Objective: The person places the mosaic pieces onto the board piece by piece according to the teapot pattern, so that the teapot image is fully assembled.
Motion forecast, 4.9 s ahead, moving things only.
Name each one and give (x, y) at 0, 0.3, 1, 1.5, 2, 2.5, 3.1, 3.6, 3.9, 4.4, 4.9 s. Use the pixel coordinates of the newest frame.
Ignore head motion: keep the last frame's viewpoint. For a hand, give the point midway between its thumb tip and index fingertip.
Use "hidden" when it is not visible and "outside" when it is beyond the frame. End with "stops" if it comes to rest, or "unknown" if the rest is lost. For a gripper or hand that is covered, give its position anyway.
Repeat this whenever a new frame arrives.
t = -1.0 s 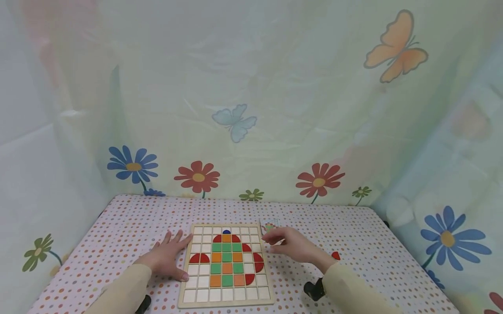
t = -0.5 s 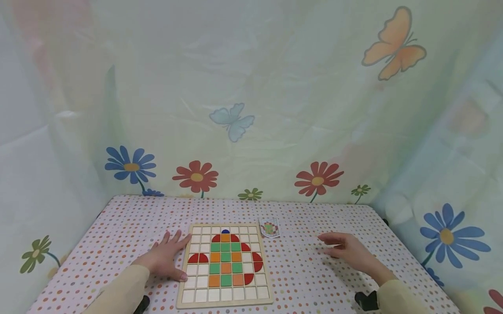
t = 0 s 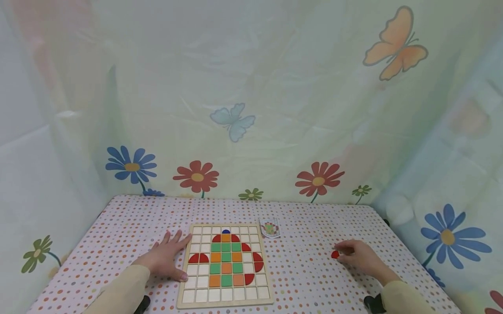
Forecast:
red quarter-circle mosaic piece: (335, 255) (333, 254) (331, 256) (334, 254) (332, 252) (330, 254) (286, 253) (240, 254) (214, 262) (205, 267) (204, 269)
right hand: (346, 253) (345, 256) (341, 259) (348, 251) (345, 253) (342, 255) (298, 254) (252, 257) (227, 266) (217, 272) (216, 273)

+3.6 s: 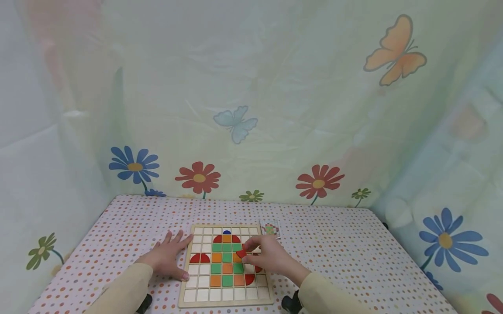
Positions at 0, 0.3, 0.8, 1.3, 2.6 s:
red quarter-circle mosaic piece: (241, 254) (216, 262) (206, 267) stops
right hand: (253, 257) (228, 266) (218, 272) (217, 273) (224, 264)

